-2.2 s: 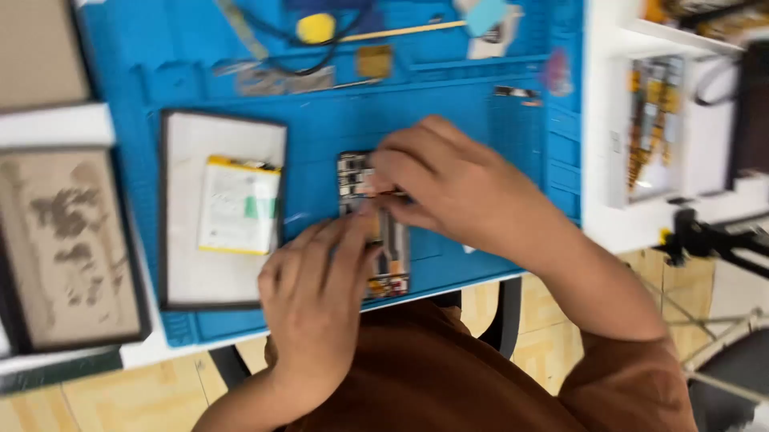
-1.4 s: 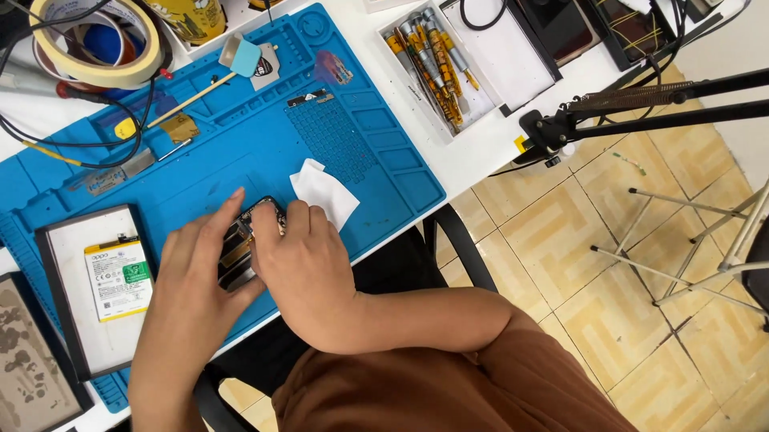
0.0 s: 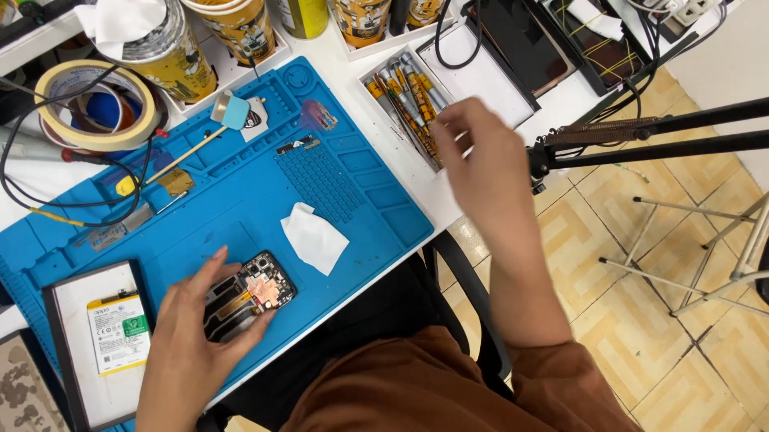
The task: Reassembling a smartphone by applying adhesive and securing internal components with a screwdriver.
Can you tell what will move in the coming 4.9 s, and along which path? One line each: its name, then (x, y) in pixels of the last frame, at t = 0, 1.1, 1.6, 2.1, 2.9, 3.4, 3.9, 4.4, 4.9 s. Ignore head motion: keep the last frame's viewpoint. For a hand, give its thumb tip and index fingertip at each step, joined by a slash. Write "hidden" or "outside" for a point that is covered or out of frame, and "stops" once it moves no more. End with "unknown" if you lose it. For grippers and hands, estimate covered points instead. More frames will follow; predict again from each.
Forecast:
opened smartphone frame: (236, 304) (207, 319) (186, 315) (186, 307) stops
phone motherboard with copper shield: (268, 283) (241, 297) (225, 290) (217, 280) stops
orange and black craft knife: hidden (397, 111) (403, 99) (340, 193) (274, 210) (270, 213) (268, 223) (253, 186) (255, 191)
left hand: (270, 325)/(224, 249) (258, 319)/(206, 290) (249, 313)/(188, 288) (233, 306)/(203, 281) (225, 303)/(197, 280) (223, 302)/(198, 279) (229, 302)/(198, 279) (225, 302)/(197, 283) (235, 302)/(200, 278)
right hand: (436, 128)/(439, 125) (429, 133)/(422, 117) (371, 90)/(384, 89) (327, 232)/(307, 219) (250, 250)/(239, 248) (251, 250)/(236, 250) (251, 259)/(228, 251) (238, 240)/(243, 246) (237, 242)/(237, 246)

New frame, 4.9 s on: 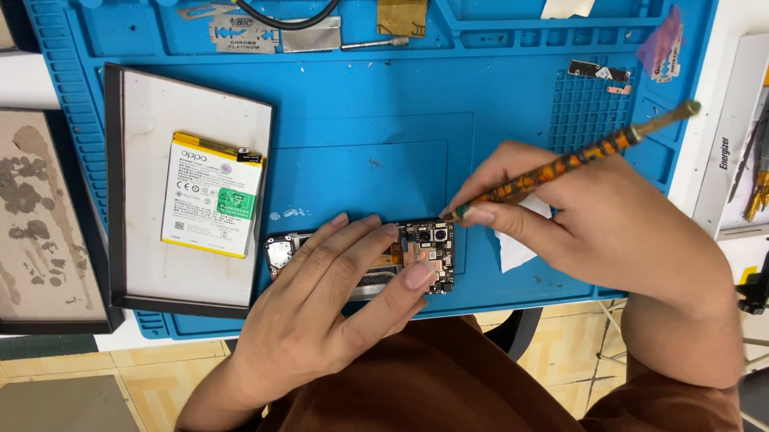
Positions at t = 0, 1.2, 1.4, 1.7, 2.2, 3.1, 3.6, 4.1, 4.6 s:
opened smartphone frame: (364, 265) (357, 263) (356, 262) (355, 263) (353, 260) (354, 260) (356, 259) (349, 259) (349, 260)
phone motherboard with copper shield: (427, 253) (416, 249) (415, 250) (414, 250) (413, 248) (413, 248) (413, 248) (407, 248) (407, 249)
orange and black craft knife: (567, 164) (563, 257) (556, 271) (557, 264) (559, 257) (555, 261) (556, 265) (554, 275) (558, 254)
left hand: (422, 295)/(426, 265) (410, 284)/(418, 265) (412, 283)/(416, 263) (413, 284)/(416, 263) (420, 288)/(414, 266) (419, 287)/(414, 267) (420, 289)/(416, 266) (427, 292)/(410, 269) (424, 288)/(411, 271)
right hand: (478, 218)/(454, 206) (467, 265)/(420, 227) (473, 271)/(422, 229) (464, 267)/(419, 227) (466, 263)/(424, 223) (465, 261)/(422, 227) stops

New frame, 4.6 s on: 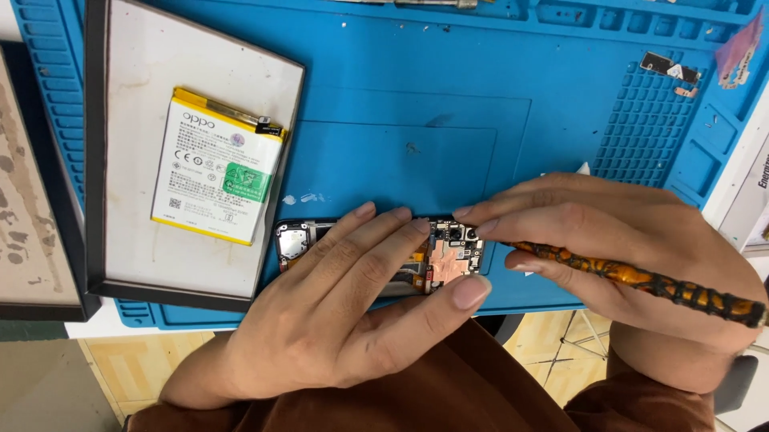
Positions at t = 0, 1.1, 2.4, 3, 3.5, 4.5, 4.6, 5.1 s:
opened smartphone frame: (384, 263) (392, 254) (387, 251) (388, 255) (387, 255) (385, 266) (385, 275) (377, 333)
phone motherboard with copper shield: (454, 256) (460, 252) (463, 254) (463, 258) (461, 258) (460, 272) (459, 279) (456, 339)
orange and black craft knife: (643, 280) (654, 272) (645, 202) (646, 221) (648, 222) outside outside (539, 314)
left hand: (464, 298)/(471, 287) (464, 305)/(475, 285) (459, 298)/(438, 296) (452, 302)/(441, 301) (453, 302)/(438, 303) (453, 312)/(428, 311) (451, 318)/(425, 317) (440, 364)/(416, 382)
right hand: (513, 274)/(476, 231) (527, 270)/(488, 224) (515, 225)/(494, 197) (508, 240)/(490, 199) (505, 240)/(490, 203) (723, 209)/(681, 216) (637, 279)/(671, 242) (462, 357)/(508, 307)

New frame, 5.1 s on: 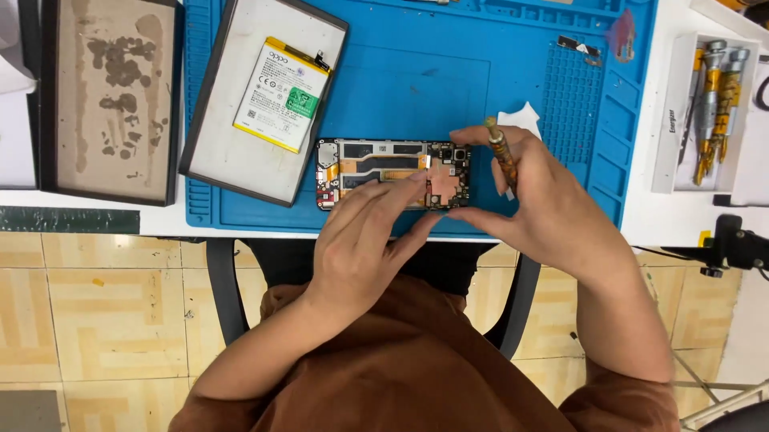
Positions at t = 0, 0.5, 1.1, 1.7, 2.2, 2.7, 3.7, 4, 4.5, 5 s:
opened smartphone frame: (392, 174) (407, 196) (402, 203) (405, 206) (405, 196) (414, 205) (428, 161) stops
phone motherboard with copper shield: (447, 178) (457, 199) (462, 201) (464, 205) (463, 204) (468, 209) (439, 174) (431, 168) (427, 158) (416, 147)
orange and black craft knife: (502, 156) (469, 161) (467, 162) (467, 159) (472, 156) (476, 171) (678, 182) (659, 183) (642, 180) (612, 182)
left hand: (438, 207)/(420, 179) (431, 216)/(440, 206) (438, 215)/(440, 214) (439, 223)/(441, 215) (442, 252)/(444, 224) (459, 244)/(461, 175) (447, 209)/(448, 129) (443, 207)/(437, 117) (436, 186)/(452, 115) (436, 188)/(464, 162)
right hand: (454, 216)/(481, 151) (462, 233)/(496, 188) (462, 236)/(495, 188) (463, 236)/(500, 194) (464, 232)/(499, 189) (466, 240)/(502, 199) (649, 184)/(615, 192) (648, 183)/(612, 192) (647, 178)/(610, 174) (575, 183)/(585, 171)

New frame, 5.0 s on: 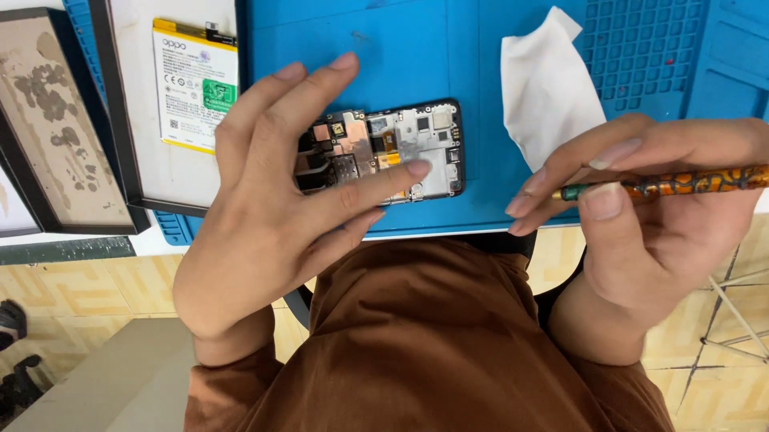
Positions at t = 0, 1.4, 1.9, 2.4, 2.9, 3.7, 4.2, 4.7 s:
opened smartphone frame: (367, 156) (349, 145) (350, 135) stops
phone motherboard with copper shield: (341, 149) (331, 149) (332, 134) stops
orange and black craft knife: (679, 184) (519, 35) (488, 43) (484, 41) (467, 31) (464, 36) (470, 37) (473, 40)
left hand: (389, 196)/(414, 161) (377, 180)/(368, 176) (369, 148)/(367, 157) (372, 148)/(370, 156) (376, 153)/(366, 162) stops
right hand: (599, 188)/(630, 157) (435, 131)/(445, 100) (413, 143)/(420, 112) (412, 140)/(416, 114) (410, 136)/(414, 104) (405, 139)/(415, 103) (407, 143)/(421, 109) (403, 146)/(418, 117)

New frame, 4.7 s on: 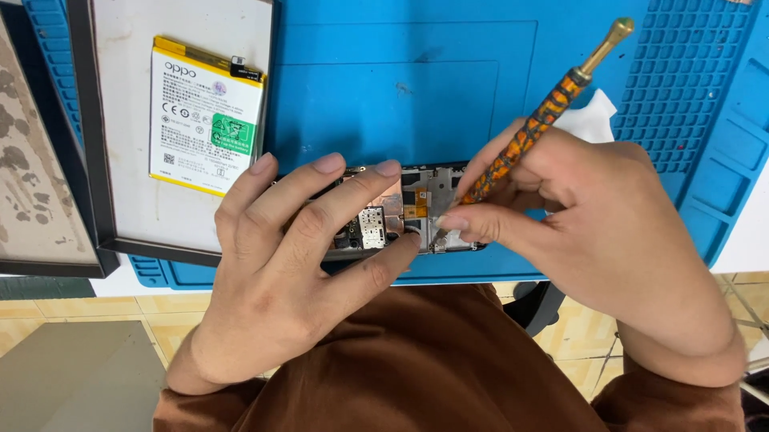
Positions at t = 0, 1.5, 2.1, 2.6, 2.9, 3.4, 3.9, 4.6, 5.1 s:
opened smartphone frame: (389, 210) (394, 238) (422, 285) (429, 280) (425, 286) (420, 346) (391, 375) (401, 395) (396, 395)
phone motherboard with copper shield: (373, 212) (382, 237) (405, 276) (413, 273) (411, 279) (403, 335) (374, 365) (384, 390) (380, 388)
orange and black craft knife: (531, 132) (588, 217) (618, 286) (609, 286) (636, 303) outside outside outside outside
left hand: (417, 231)/(409, 240) (420, 264)/(434, 266) (451, 310)/(458, 317) (458, 315)/(457, 319) (452, 316)/(462, 325) (450, 353)/(469, 378) (430, 390)/(444, 399) (433, 404)/(445, 412) (436, 402)/(448, 413)
right hand: (446, 224)/(462, 194) (473, 256)/(479, 241) (504, 317)/(509, 307) (507, 322)/(512, 312) (532, 335)/(530, 321) outside/(631, 415) outside outside outside/(728, 394)

